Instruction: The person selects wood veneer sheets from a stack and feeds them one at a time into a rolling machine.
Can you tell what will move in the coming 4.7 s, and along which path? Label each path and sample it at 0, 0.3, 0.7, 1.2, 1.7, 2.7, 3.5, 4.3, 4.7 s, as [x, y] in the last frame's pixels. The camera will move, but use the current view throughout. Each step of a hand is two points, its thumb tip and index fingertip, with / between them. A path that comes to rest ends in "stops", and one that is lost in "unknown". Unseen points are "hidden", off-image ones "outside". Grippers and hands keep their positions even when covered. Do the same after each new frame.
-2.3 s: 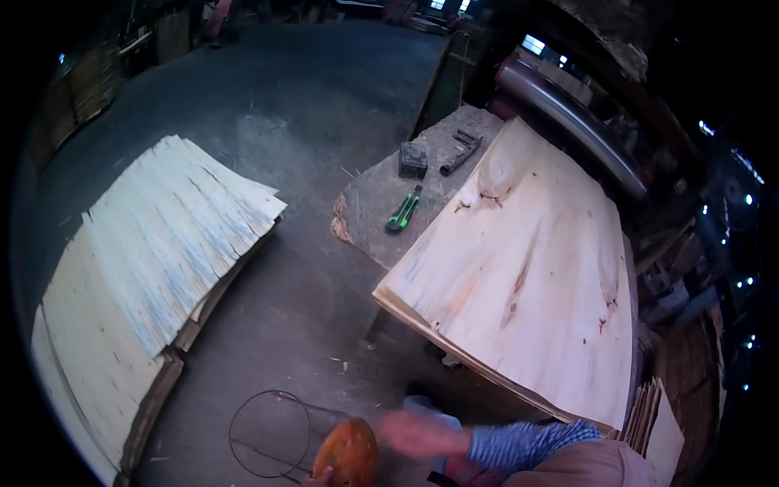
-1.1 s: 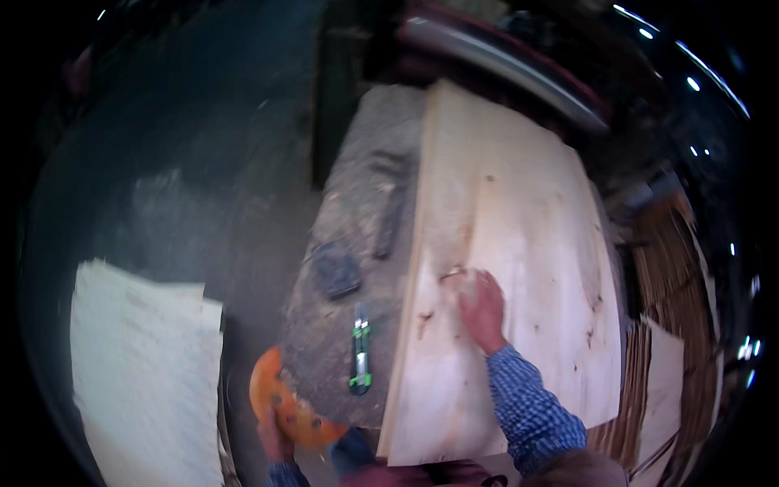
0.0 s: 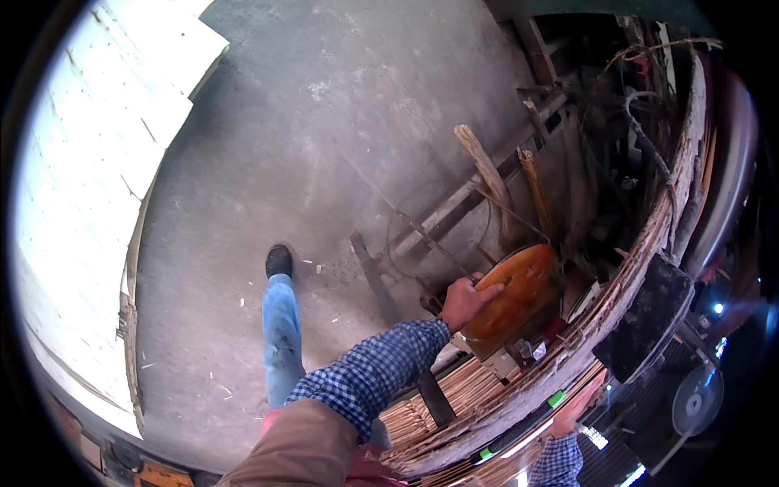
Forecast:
blue-stained veneer sheets: [91, 134] [91, 134] [91, 134] [91, 134] [91, 134] [91, 134] [105, 151] [100, 96] [123, 89]
left hand: [498, 288]/[487, 290] [501, 292]/[495, 292] [387, 282]/[389, 270] [232, 447]/[244, 448] [247, 444]/[252, 435] [107, 365]/[112, 365] [76, 317]/[80, 307] [86, 335]/[95, 323] [83, 279]/[89, 276]
right hand: [583, 387]/[598, 371] [578, 389]/[594, 375] [588, 367]/[605, 348] [587, 331]/[603, 317] outside [145, 294]/[152, 274] [152, 196]/[154, 198] [152, 175]/[156, 176] [164, 198]/[171, 203]

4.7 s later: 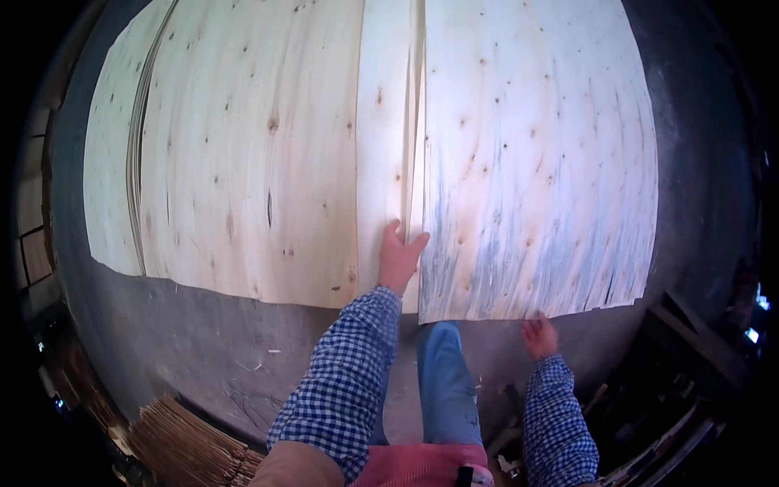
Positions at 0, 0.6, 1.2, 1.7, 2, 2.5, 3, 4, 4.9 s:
blue-stained veneer sheets: [536, 152] [582, 151] [482, 198] [476, 215] [517, 223] [578, 394] [613, 445] [574, 444] [598, 466]
left hand: [422, 235]/[413, 234] [536, 302]/[527, 290] [252, 338]/[254, 322] [250, 292]/[248, 290] [301, 378]/[290, 358] outside outside [595, 458]/[595, 449] outside/[613, 483]
right hand: [543, 314]/[536, 316] [498, 345]/[491, 343] [518, 397]/[516, 397] [535, 333]/[529, 329] [554, 364]/[553, 352] [578, 480]/[583, 464] outside outside outside

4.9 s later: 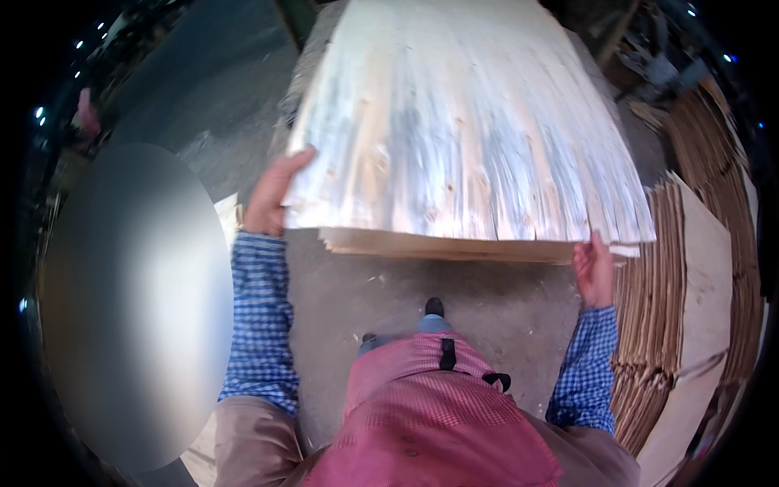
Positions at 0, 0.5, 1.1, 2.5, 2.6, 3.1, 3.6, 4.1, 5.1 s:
blue-stained veneer sheets: [450, 110] [437, 90] stops
pale veneer sheets with brown knots: hidden [203, 281] [203, 281] [210, 299] [208, 298] [210, 286] [226, 301] [226, 304] [196, 316]
pale veneer sheets with notched, split edge: hidden [231, 361] [231, 361] [241, 386] [238, 384] [232, 390] [237, 415] [234, 419] [230, 443]
left hand: [309, 151]/[325, 152] [274, 363]/[280, 361] [263, 377]/[269, 375] [233, 347]/[238, 342] [229, 346]/[234, 341] [236, 372]/[238, 366] [254, 399]/[259, 394] [249, 397]/[254, 392] [246, 418]/[249, 411]
right hand: [597, 232]/[588, 238] [434, 325]/[434, 330] [271, 288]/[278, 287] [246, 257]/[253, 262] [245, 262]/[250, 264] [253, 290]/[255, 293] [270, 248]/[279, 238] [257, 263]/[264, 272] [250, 265]/[255, 262]

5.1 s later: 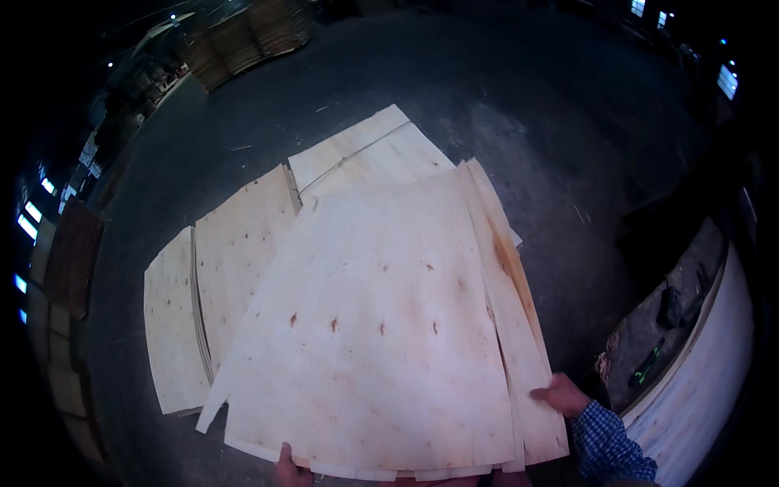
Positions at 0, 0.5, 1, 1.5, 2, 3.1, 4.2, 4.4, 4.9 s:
pale veneer sheets with brown knots: [389, 329] [386, 388] [426, 408] [593, 422] [581, 471] [573, 443] [571, 457] stops
pale veneer sheets with notched, split edge: [217, 402] [194, 392] [166, 377] [132, 354] [257, 381] [265, 382] [197, 395] [175, 374] [208, 374]
left hand: [287, 445]/[295, 439] [267, 475]/[265, 460] outside outside [155, 405]/[163, 400] [171, 411]/[176, 407] [118, 404]/[126, 401] [139, 423]/[143, 422] [148, 437]/[153, 433]
right hand: [531, 396]/[530, 393] outside/[508, 485] outside unknown

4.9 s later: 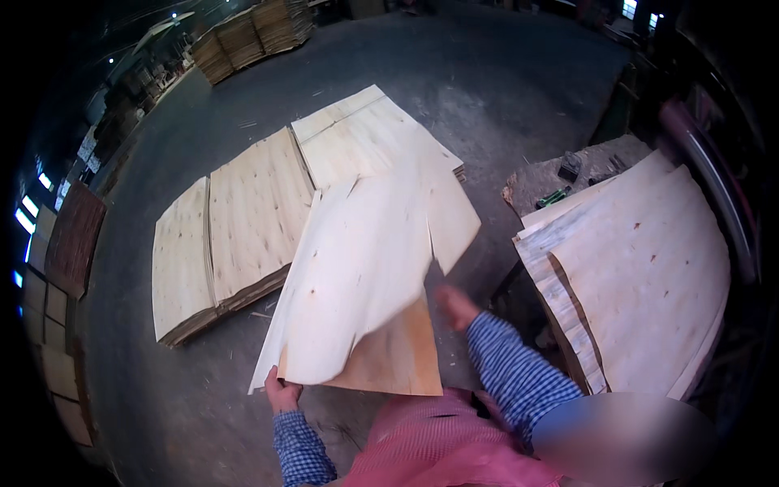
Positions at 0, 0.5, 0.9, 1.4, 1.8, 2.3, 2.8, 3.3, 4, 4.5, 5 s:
pale veneer sheets with notched, split edge: [365, 268] [388, 274] [398, 257] [412, 269] [414, 281] [394, 273] [383, 275] [376, 272] [512, 250] [677, 282] [680, 307]
left hand: [275, 366]/[282, 357] [303, 387]/[315, 377] [348, 395]/[362, 382] [363, 376]/[357, 366] [347, 392]/[356, 384] [322, 396]/[334, 385] [306, 380]/[319, 370] [305, 379]/[308, 370] [384, 378]/[394, 366] [536, 316]/[547, 308] [578, 323]/[584, 318]
right hand: [437, 285]/[430, 290] [427, 324]/[418, 324] [439, 296]/[435, 283] [482, 271]/[476, 256] [499, 273]/[484, 272] [497, 269]/[481, 272] [486, 327]/[478, 331] [462, 329]/[452, 334] [595, 335]/[578, 324] [667, 407]/[666, 390] [661, 424]/[658, 414]

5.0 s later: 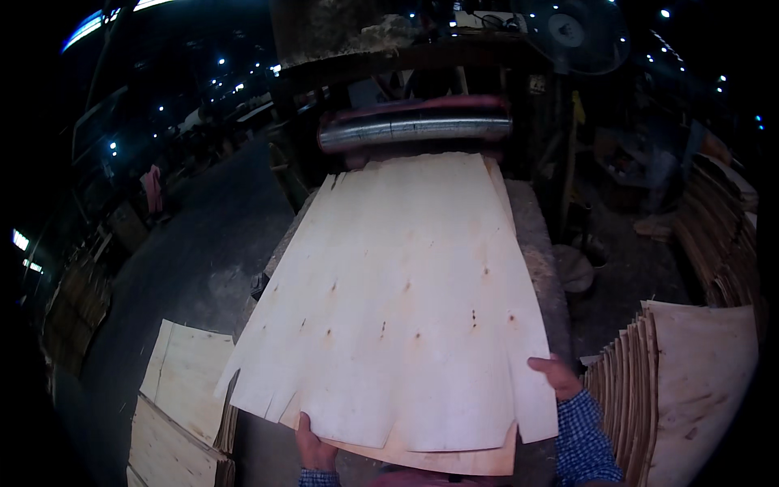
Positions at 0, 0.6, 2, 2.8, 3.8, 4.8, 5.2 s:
pale veneer sheets with notched, split edge: [396, 298] [387, 278] [401, 286] [398, 286] [388, 287] [393, 279] [388, 278]
left hand: [305, 410]/[318, 399] [317, 397]/[331, 399] [306, 407]/[320, 410] [312, 398]/[332, 393] [329, 409]/[346, 416] [306, 388]/[323, 379] [284, 379]/[310, 371]
right hand: [528, 364]/[518, 358] [528, 363]/[532, 363] [528, 389]/[527, 385] [531, 388]/[531, 383] [547, 387]/[548, 384] [521, 396]/[529, 382] [438, 411]/[450, 389]

